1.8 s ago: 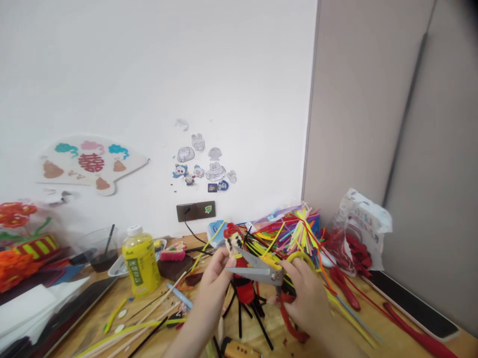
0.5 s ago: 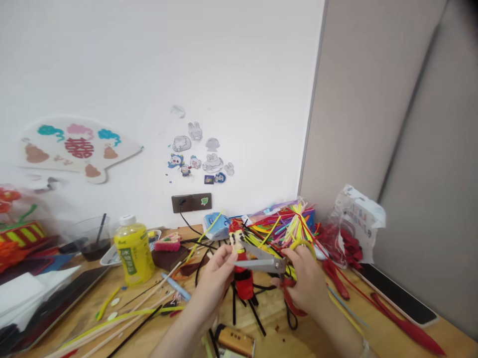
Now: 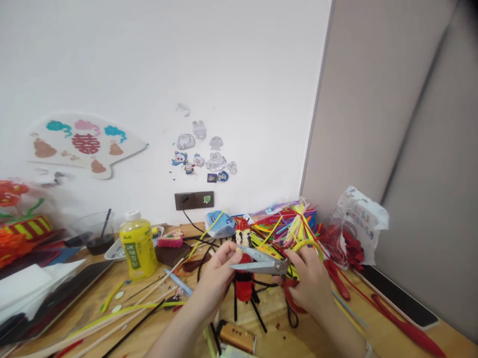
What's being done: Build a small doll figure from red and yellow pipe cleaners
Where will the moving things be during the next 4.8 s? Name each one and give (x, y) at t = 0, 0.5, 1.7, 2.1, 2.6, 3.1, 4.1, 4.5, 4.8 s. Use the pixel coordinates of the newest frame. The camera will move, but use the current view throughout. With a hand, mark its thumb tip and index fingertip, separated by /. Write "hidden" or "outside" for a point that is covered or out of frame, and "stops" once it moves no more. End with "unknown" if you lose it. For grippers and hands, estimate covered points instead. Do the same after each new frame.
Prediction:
red pipe-cleaner doll: (243, 259) (244, 260) (252, 272) (243, 260) (228, 275) (218, 299) (221, 306) (223, 302) (224, 301)
scissors with red and yellow handles: (279, 266) (281, 267) (279, 272) (290, 251) (287, 264) (284, 278) stops
left hand: (245, 249)/(242, 257) (246, 251)/(243, 258) (255, 260)/(255, 258) (242, 251)/(248, 250) (232, 268)/(233, 266) (222, 293)/(219, 295) (228, 302)/(220, 304) (226, 297)/(225, 290) (227, 296)/(225, 294)
right hand: (279, 271)/(285, 253) (283, 269)/(287, 253) (288, 273)/(283, 261) (290, 258)/(291, 252) (263, 271)/(257, 256) (221, 294)/(218, 290) (225, 300)/(228, 302) (225, 298)/(225, 295) (224, 299)/(223, 295)

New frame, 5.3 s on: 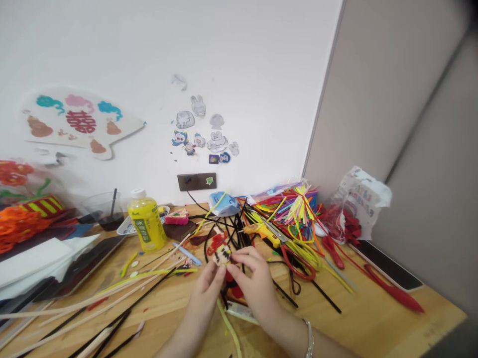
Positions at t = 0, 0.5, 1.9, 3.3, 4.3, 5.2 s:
red pipe-cleaner doll: (225, 265) (220, 259) (215, 251) (213, 256) (220, 263) (228, 268)
left hand: (229, 264)/(228, 262) (220, 260)/(222, 259) (218, 259)/(222, 252) (215, 276)/(218, 250) (220, 262)/(224, 255) (233, 275)/(236, 268)
right hand: (230, 265)/(227, 260) (223, 275)/(227, 252) (220, 275)/(225, 252) (225, 272)/(225, 280) (248, 242)/(242, 252) (247, 242)/(239, 242)

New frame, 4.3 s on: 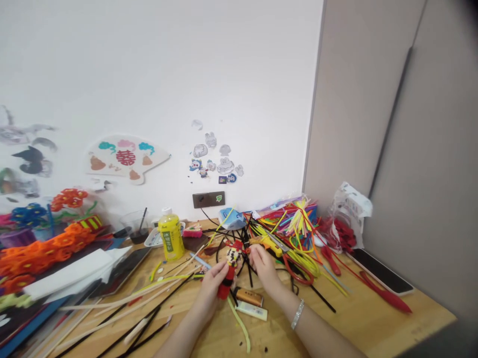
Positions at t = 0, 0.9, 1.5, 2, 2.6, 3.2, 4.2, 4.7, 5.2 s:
red pipe-cleaner doll: (231, 266) (238, 271) (243, 276) (245, 279) (246, 279) (249, 283) (235, 267) stops
left hand: (231, 265)/(234, 260) (241, 275)/(244, 272) (246, 285)/(247, 285) (248, 289)/(251, 281) (248, 289)/(251, 283) (251, 291)/(255, 286) (239, 270)/(240, 264) unknown
right hand: (254, 248)/(249, 258) (252, 249)/(246, 249) (250, 251)/(248, 255) (249, 255)/(252, 264) (248, 260)/(248, 265) (249, 264)/(251, 269) (252, 249)/(250, 251) (253, 250)/(250, 254) (257, 245)/(251, 249)

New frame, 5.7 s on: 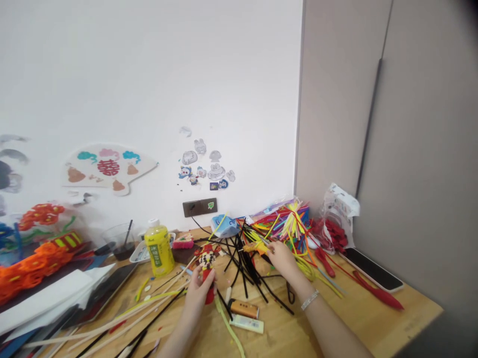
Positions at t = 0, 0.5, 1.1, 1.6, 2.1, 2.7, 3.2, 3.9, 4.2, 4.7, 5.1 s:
red pipe-cleaner doll: (208, 271) (185, 262) (196, 261) (217, 266) (219, 266) (219, 267) (221, 267) (222, 269) (223, 271) (219, 268) (219, 267)
white lighter: (247, 323) (247, 323) (245, 271) (253, 249) (249, 265) (248, 266) (246, 267) (249, 264) stops
left hand: (216, 269)/(208, 268) (196, 260)/(191, 267) (205, 264)/(201, 261) (216, 274)/(215, 265) (218, 276)/(217, 265) (218, 276)/(217, 265) (219, 276)/(217, 266) (220, 278)/(219, 269) (221, 278)/(220, 269) (219, 275)/(218, 266) (218, 275)/(216, 267)
right hand: (269, 250)/(266, 249) (246, 298)/(249, 289) (246, 274)/(244, 275) (254, 247)/(248, 250) (246, 255)/(247, 269) (248, 260)/(253, 272) (246, 263)/(252, 275) (248, 259)/(254, 272) (248, 261)/(254, 274) (247, 261)/(252, 274) (249, 257)/(254, 271)

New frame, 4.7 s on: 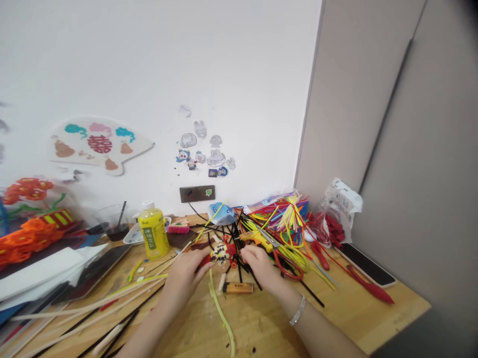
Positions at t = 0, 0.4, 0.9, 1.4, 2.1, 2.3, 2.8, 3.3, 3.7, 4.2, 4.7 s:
red pipe-cleaner doll: (214, 255) (214, 254) (220, 258) (222, 260) (225, 267) (231, 268) (221, 262) (222, 259) (222, 261) (216, 273) (221, 262)
white lighter: (243, 255) (245, 252) (251, 240) (251, 246) (245, 255) (249, 250) (240, 263) (247, 255) (247, 257) (235, 276) (244, 260)
left hand: (213, 262)/(213, 253) (212, 262)/(211, 253) (221, 263)/(217, 261) (227, 265)/(219, 268) (224, 263)/(224, 256) (230, 268)/(229, 258) (222, 261)/(217, 255) (202, 250)/(207, 249) (216, 264)/(210, 260) (212, 256)/(208, 249) (214, 255)/(217, 256)
right hand: (242, 250)/(248, 262) (245, 246)/(249, 259) (243, 245)/(241, 243) (242, 249)/(237, 241) (232, 256)/(231, 253) (235, 253)/(236, 254) (226, 271)/(229, 264) (234, 263)/(232, 257) (235, 263)/(234, 255) (223, 284)/(221, 272) (229, 268)/(227, 261)

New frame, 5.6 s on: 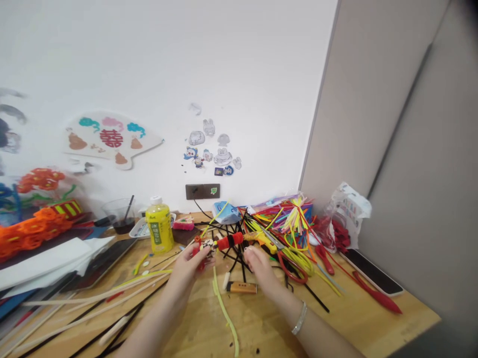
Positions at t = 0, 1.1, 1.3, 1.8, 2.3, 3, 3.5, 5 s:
red pipe-cleaner doll: (218, 245) (225, 248) (224, 248) (227, 249) (226, 248) (233, 253) (226, 251) (223, 248)
white lighter: (247, 256) (246, 258) (245, 257) (247, 257) (246, 256) (257, 250) (252, 247) (246, 260)
left hand: (214, 248)/(208, 247) (215, 252)/(216, 253) (215, 252)/(215, 252) (221, 259)/(220, 249) (219, 259)/(221, 249) (221, 265)/(226, 247) (223, 252)/(215, 242) (221, 250)/(212, 240)
right hand: (246, 248)/(247, 260) (244, 254)/(248, 265) (244, 253)/(248, 264) (246, 250)/(247, 263) (245, 248)/(247, 262) (253, 240)/(253, 243) (250, 242)/(246, 252) (244, 252)/(247, 265)

